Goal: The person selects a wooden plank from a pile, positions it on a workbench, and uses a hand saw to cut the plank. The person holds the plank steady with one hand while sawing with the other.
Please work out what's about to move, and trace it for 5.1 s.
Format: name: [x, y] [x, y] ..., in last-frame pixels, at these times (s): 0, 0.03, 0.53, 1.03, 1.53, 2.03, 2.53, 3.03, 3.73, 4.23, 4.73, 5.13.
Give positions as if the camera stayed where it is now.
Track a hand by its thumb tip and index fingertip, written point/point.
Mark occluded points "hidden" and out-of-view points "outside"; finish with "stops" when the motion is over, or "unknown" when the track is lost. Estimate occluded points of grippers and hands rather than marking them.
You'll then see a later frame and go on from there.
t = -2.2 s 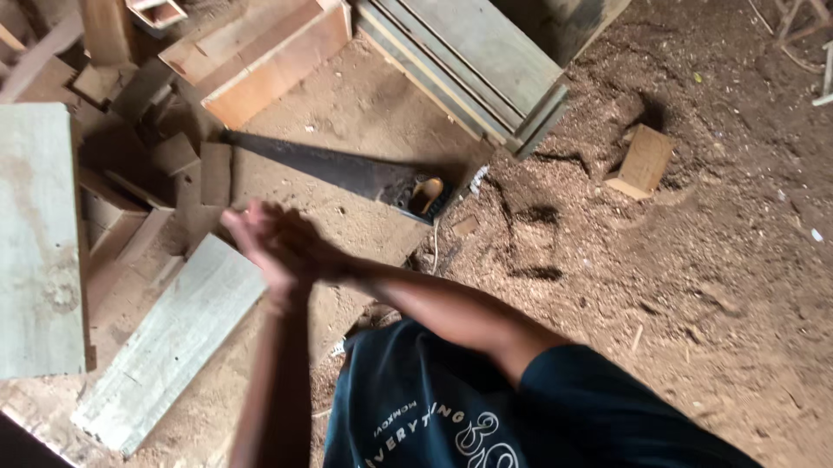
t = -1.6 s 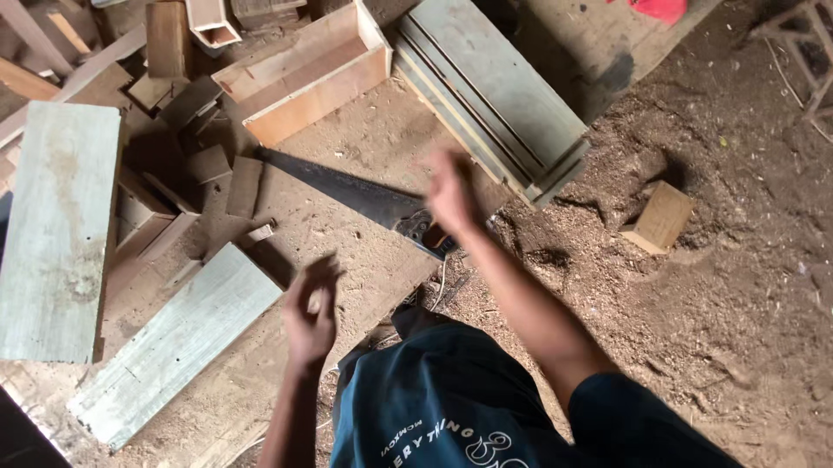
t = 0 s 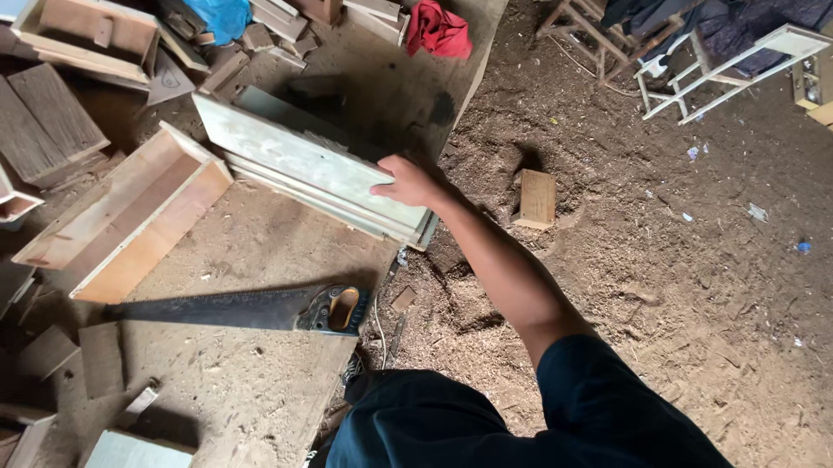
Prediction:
bundle of pale green planks: [312, 162] [311, 166] [274, 211] [7, 424] outside outside outside outside outside outside outside outside
right hand: [371, 195]/[380, 183] [372, 195]/[381, 183] [368, 227]/[381, 206] [333, 295]/[348, 277] [344, 288]/[344, 277] [351, 272]/[346, 255] [314, 277]/[308, 259] [325, 292]/[321, 272] [331, 289]/[339, 266] [326, 314]/[324, 286] [294, 332]/[286, 304] [286, 328]/[283, 303]

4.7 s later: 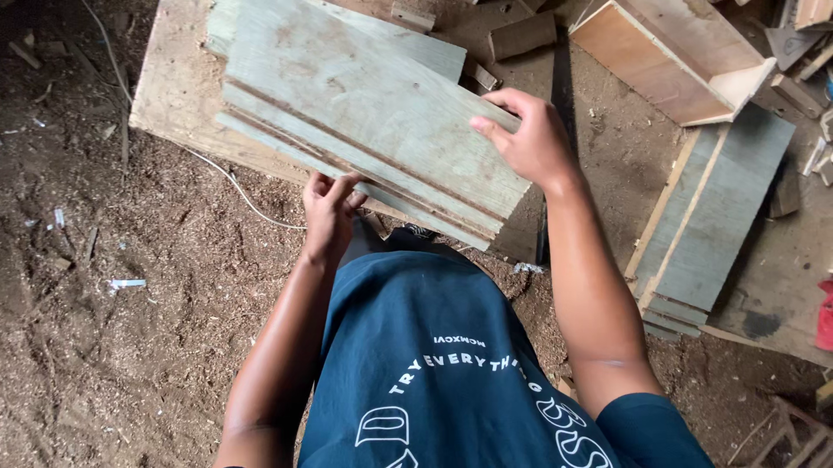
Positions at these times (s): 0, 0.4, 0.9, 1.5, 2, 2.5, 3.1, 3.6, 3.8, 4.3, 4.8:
bundle of pale green planks: [368, 124] [385, 129] [378, 141] [378, 138] [379, 139] [387, 126] [451, 110] [422, 105] [414, 82] [389, 99] [393, 72]
left hand: [349, 174]/[339, 170] [345, 170]/[344, 169] [327, 170]/[334, 169] [346, 160]/[343, 163] [343, 162]/[349, 164] [360, 152]/[357, 149] [424, 112]/[408, 114] [373, 90]/[375, 101] [363, 138]/[352, 147] [351, 173]/[335, 179] [377, 144]/[369, 157]
right hand: [475, 120]/[485, 100] [469, 112]/[476, 98] [450, 113]/[460, 98] [447, 112]/[454, 97] [453, 115]/[459, 103] [483, 133]/[481, 127] [516, 175]/[516, 168] [475, 175]/[477, 168] [467, 163]/[469, 157] [462, 165]/[466, 161] [488, 203]/[483, 202]

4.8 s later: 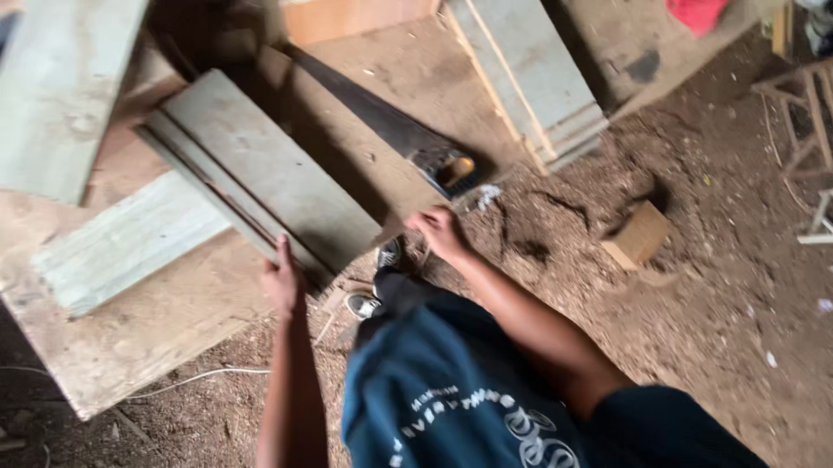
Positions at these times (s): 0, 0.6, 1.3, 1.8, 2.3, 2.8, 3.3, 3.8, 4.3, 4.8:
bundle of pale green planks: [258, 179] [271, 202] [393, 195] [392, 198] [386, 187] [387, 159] [410, 157] [477, 96] [726, 13] [777, 25]
hand saw: [388, 122] [388, 122] [444, 137] [458, 101] [533, 103] stops
left hand: [283, 239]/[288, 251] [269, 263]/[279, 295] [361, 253]/[373, 277] [364, 264]/[381, 279] [356, 246]/[371, 279] [347, 228]/[359, 259] [389, 217]/[388, 221] [420, 196]/[427, 222] [590, 93]/[572, 127] [442, 254]/[449, 249]
right hand: [413, 217]/[410, 219] [443, 214]/[437, 181] [476, 198]/[476, 191] [470, 197]/[471, 170] [542, 256]/[539, 252] [571, 292]/[578, 308] [491, 240]/[495, 249] [544, 218]/[533, 220] [664, 108]/[647, 120] [717, 68]/[697, 98]

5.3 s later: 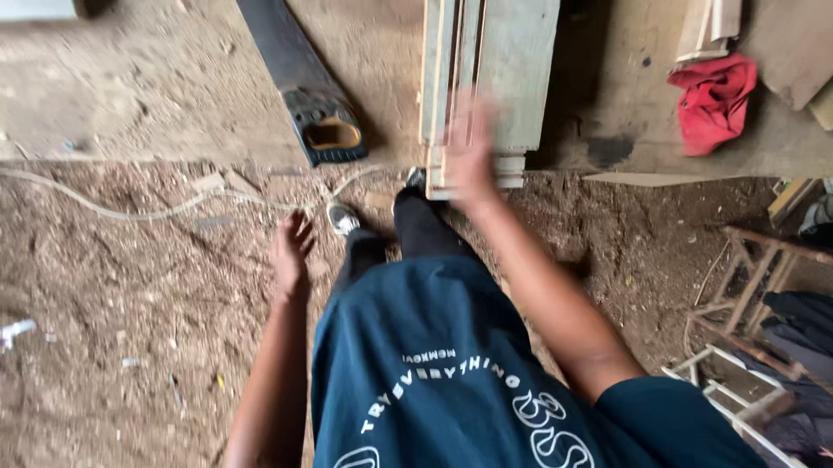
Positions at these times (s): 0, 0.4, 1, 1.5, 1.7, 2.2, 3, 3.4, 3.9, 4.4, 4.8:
left hand: [277, 215]/[292, 204] [221, 220]/[207, 179] [189, 271]/[169, 232] [213, 285]/[181, 232] [229, 237]/[202, 192] [215, 220]/[206, 177] [261, 220]/[286, 188] [259, 232]/[280, 221] [327, 214]/[341, 207] [334, 229]/[318, 216] [317, 229]/[307, 226]
right hand: [474, 115]/[460, 95] [237, 221]/[216, 196] [253, 209]/[244, 186] [274, 195]/[271, 183] [223, 251]/[206, 225] [261, 222]/[251, 191] [346, 203]/[329, 183] [463, 196]/[431, 201] [488, 203]/[471, 197] [455, 208]/[452, 210] [376, 178]/[366, 166]

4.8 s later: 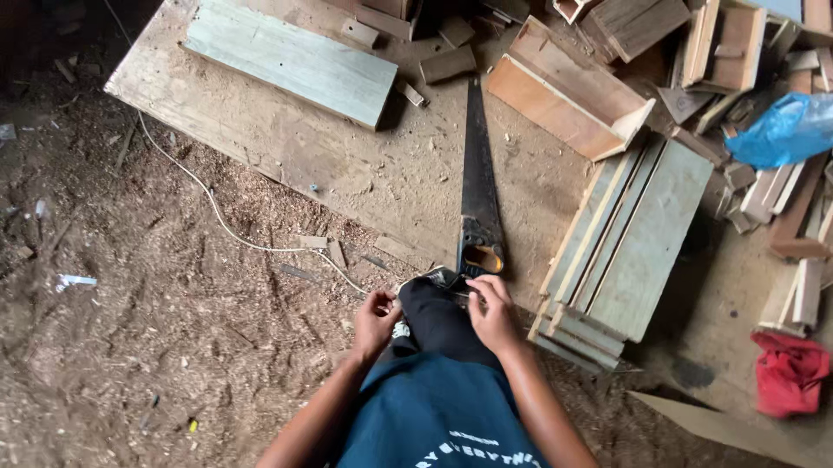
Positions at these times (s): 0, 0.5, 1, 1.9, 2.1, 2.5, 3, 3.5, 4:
hand saw: [479, 187] [503, 153] [486, 130] [477, 140] [476, 135] [482, 145] [483, 150] [475, 151] [441, 138]
long narrow pale green plank: [289, 61] [289, 61] [297, 49] [265, 47] [250, 61] [241, 61] [235, 63] [256, 71] [288, 60]
left hand: [397, 304]/[390, 297] [413, 189]/[408, 186] [303, 124]/[327, 52] [312, 124]/[309, 97] [287, 140]/[287, 128] [287, 146]/[290, 125] [290, 144]/[278, 102] [315, 133]/[298, 96] [353, 120]/[328, 80]
right hand: [470, 293]/[468, 282] [464, 276]/[478, 260] [467, 267]/[484, 258] [479, 264]/[498, 261] [479, 261]/[500, 260] [490, 266]/[511, 264] [494, 271]/[514, 270] [497, 265]/[505, 276] [477, 268]/[473, 277]

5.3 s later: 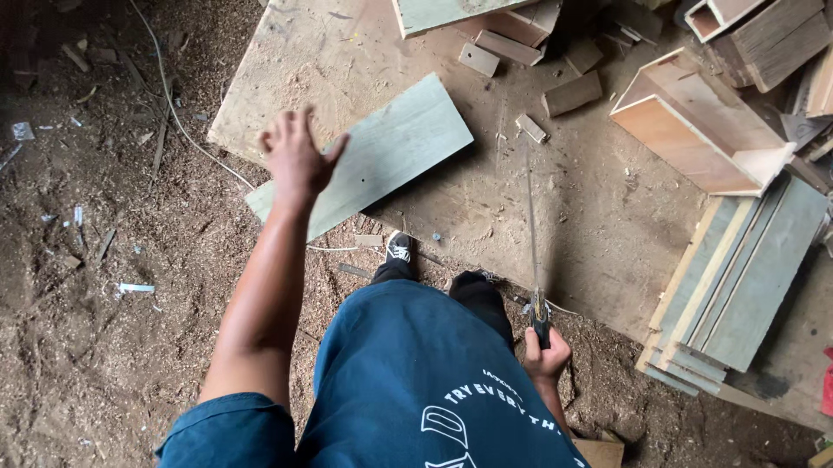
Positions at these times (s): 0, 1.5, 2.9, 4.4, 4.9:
hand saw: [535, 254] [312, 232] [318, 230] [269, 202] [310, 206]
long narrow pale green plank: [362, 159] [299, 151] [290, 155] [285, 154] [293, 158]
left hand: [348, 139]/[305, 112] [261, 200]/[272, 213] [270, 202]/[273, 223] [267, 202]/[274, 222] [313, 297]/[320, 300]
right hand: [533, 327]/[533, 333] [373, 285]/[387, 290] [370, 274]/[385, 289] [319, 244]/[332, 253] [369, 240]/[381, 248]

